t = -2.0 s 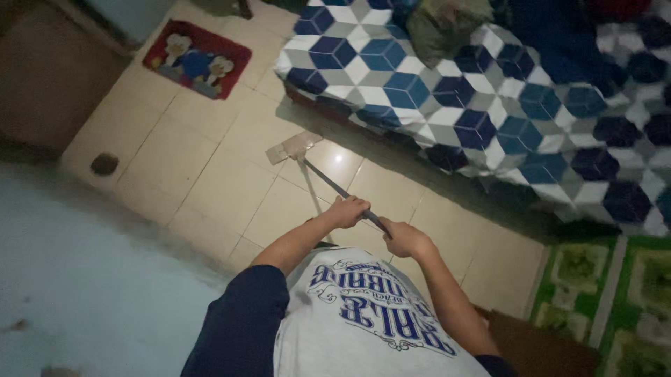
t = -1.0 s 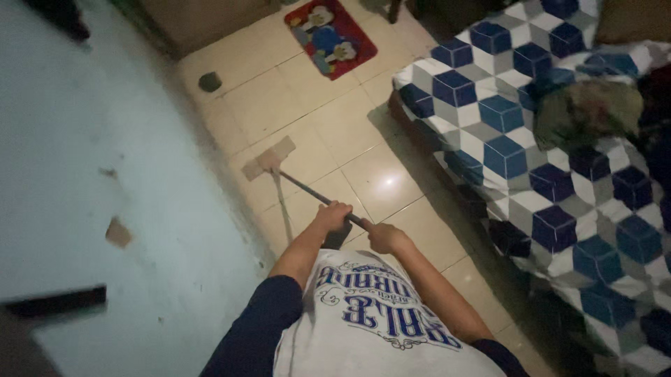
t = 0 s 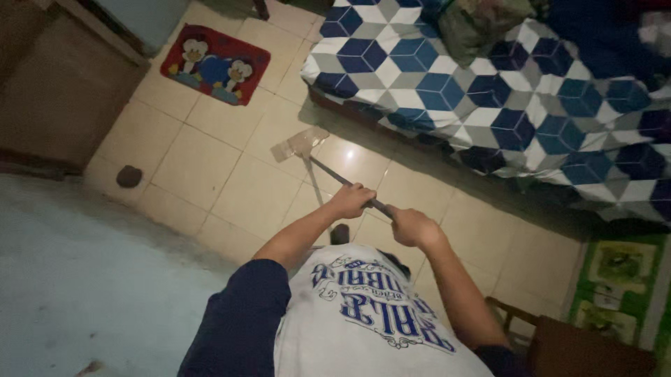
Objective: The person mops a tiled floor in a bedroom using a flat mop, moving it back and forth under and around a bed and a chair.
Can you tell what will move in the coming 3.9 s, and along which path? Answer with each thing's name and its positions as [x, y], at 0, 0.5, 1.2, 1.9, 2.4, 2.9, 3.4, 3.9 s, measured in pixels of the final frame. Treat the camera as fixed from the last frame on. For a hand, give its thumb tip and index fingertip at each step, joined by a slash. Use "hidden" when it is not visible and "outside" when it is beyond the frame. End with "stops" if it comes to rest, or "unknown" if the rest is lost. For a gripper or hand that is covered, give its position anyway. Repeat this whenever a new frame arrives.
flat mop with dark handle and beige head: [327, 170] [264, 187] [249, 207] [374, 181] [421, 188] [383, 205] [310, 234] [264, 256]
left hand: [368, 206]/[370, 201] [311, 213]/[311, 208] [309, 222]/[310, 220] [414, 228]/[420, 222] [444, 242]/[451, 241] [426, 238]/[427, 232] [359, 241]/[360, 239] [315, 250]/[317, 245]
right hand: [398, 224]/[386, 207] [336, 227]/[318, 208] [335, 233]/[323, 218] [448, 253]/[445, 237] [478, 274]/[474, 255] [465, 259]/[456, 245] [391, 251]/[382, 242] [345, 252]/[333, 244]

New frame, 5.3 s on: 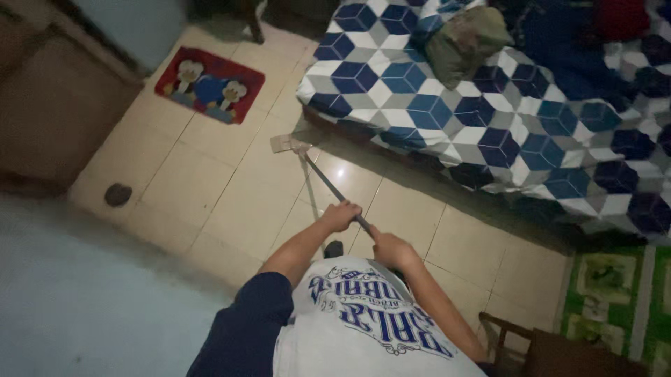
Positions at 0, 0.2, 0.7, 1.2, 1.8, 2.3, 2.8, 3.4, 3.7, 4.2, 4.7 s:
flat mop with dark handle and beige head: [323, 177] [300, 191] [239, 228] [351, 202] [366, 245] [375, 284] [439, 227] [313, 290] [328, 278] [375, 211] [300, 190]
left hand: [354, 219]/[358, 214] [342, 219]/[342, 215] [295, 244]/[298, 237] [383, 231]/[388, 231] [403, 263]/[405, 258] [417, 286]/[424, 276] [459, 259]/[466, 259] [366, 285]/[368, 279] [379, 275]/[381, 270] [411, 248]/[416, 244] [334, 221]/[340, 220]
right hand: [376, 250]/[371, 227] [368, 237]/[357, 221] [324, 264]/[308, 242] [418, 258]/[410, 240] [449, 287]/[434, 270] [468, 297]/[453, 288] [503, 297]/[498, 279] [409, 292]/[395, 283] [424, 280]/[410, 271] [447, 277]/[445, 264] [358, 249]/[354, 230]

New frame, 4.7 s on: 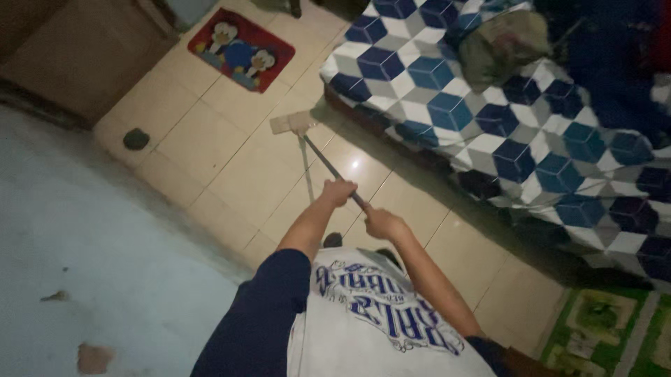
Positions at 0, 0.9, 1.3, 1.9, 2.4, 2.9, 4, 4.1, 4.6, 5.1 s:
flat mop with dark handle and beige head: [320, 156] [239, 202] [314, 165] [414, 193] [432, 211] [500, 264] [492, 272] [481, 260] [486, 261] [546, 299]
left hand: [346, 194]/[352, 194] [291, 217]/[296, 214] [345, 203]/[351, 203] [425, 245]/[433, 244] [438, 258]/[449, 256] [500, 323]/[505, 325] [500, 324]/[502, 318] [488, 310]/[492, 304] [498, 303]/[504, 301] [534, 348]/[540, 349]
right hand: [367, 221]/[366, 204] [322, 225]/[312, 213] [375, 228]/[370, 211] [453, 286]/[453, 265] [471, 305]/[473, 284] outside/[545, 360] outside/[548, 353] [537, 358]/[529, 334] [549, 353]/[541, 327] outside

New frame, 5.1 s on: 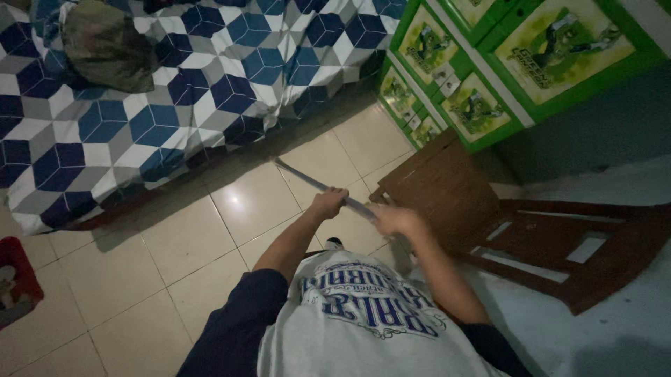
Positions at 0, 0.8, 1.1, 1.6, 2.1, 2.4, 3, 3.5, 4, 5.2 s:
flat mop with dark handle and beige head: [301, 176] [233, 217] [203, 236] [249, 216] [253, 209] [223, 235] [210, 242] [221, 234] [183, 256] [61, 348]
left hand: [342, 203]/[346, 198] [290, 214]/[287, 210] [264, 233]/[261, 227] [304, 222]/[308, 216] [309, 228]/[309, 222] [283, 237]/[282, 232] [272, 236]/[273, 232] [287, 243]/[286, 237] [247, 253]/[247, 249] [149, 314]/[145, 305]
right hand: [374, 223]/[364, 205] [315, 220]/[298, 209] [290, 243]/[273, 229] [341, 232]/[326, 217] [338, 246]/[321, 230] [310, 247]/[288, 235] [304, 240]/[285, 226] [323, 253]/[298, 238] [277, 258]/[252, 248] [152, 311]/[133, 304]

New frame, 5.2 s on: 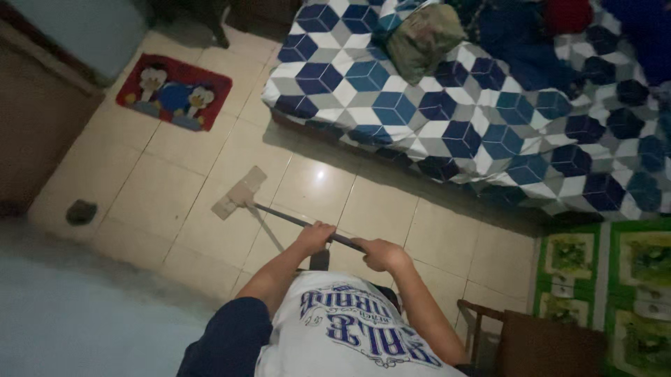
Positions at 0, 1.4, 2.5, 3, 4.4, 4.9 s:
flat mop with dark handle and beige head: [280, 215] [277, 206] [240, 218] [345, 197] [446, 230] [436, 226]
left hand: [326, 242]/[330, 234] [321, 231]/[326, 226] [284, 235]/[288, 234] [380, 223]/[384, 222] [469, 257]/[467, 251] [461, 256]/[460, 249]
right hand: [366, 259]/[353, 238] [356, 255]/[343, 234] [318, 250]/[309, 235] [429, 249]/[415, 229] [517, 293]/[503, 269] [509, 292]/[494, 267]

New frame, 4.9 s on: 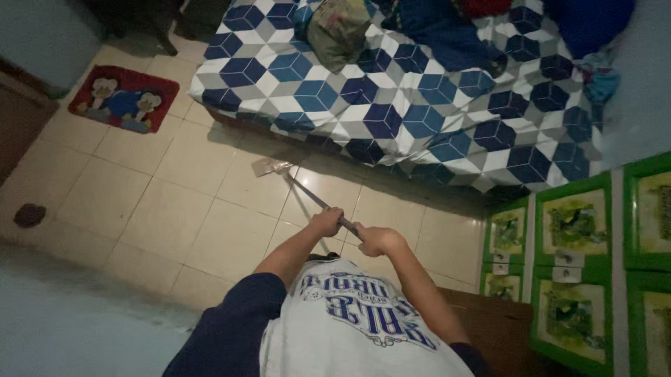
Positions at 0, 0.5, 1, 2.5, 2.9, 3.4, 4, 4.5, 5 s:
flat mop with dark handle and beige head: [307, 192] [268, 221] [222, 248] [209, 235] [233, 223] [267, 206] [220, 245] [297, 198] [292, 192]
left hand: [342, 224]/[342, 217] [326, 240]/[324, 236] [280, 243]/[279, 238] [268, 241]/[266, 234] [296, 223]/[293, 220] [321, 231]/[319, 226] [282, 246]/[279, 244] [344, 216]/[343, 209] [342, 211]/[341, 210]
right hand: [365, 247]/[357, 226] [352, 257]/[342, 242] [307, 244]/[294, 236] [293, 251]/[276, 234] [323, 225]/[311, 213] [350, 250]/[335, 230] [308, 254]/[299, 243] [374, 225]/[368, 216] [371, 230]/[361, 209]

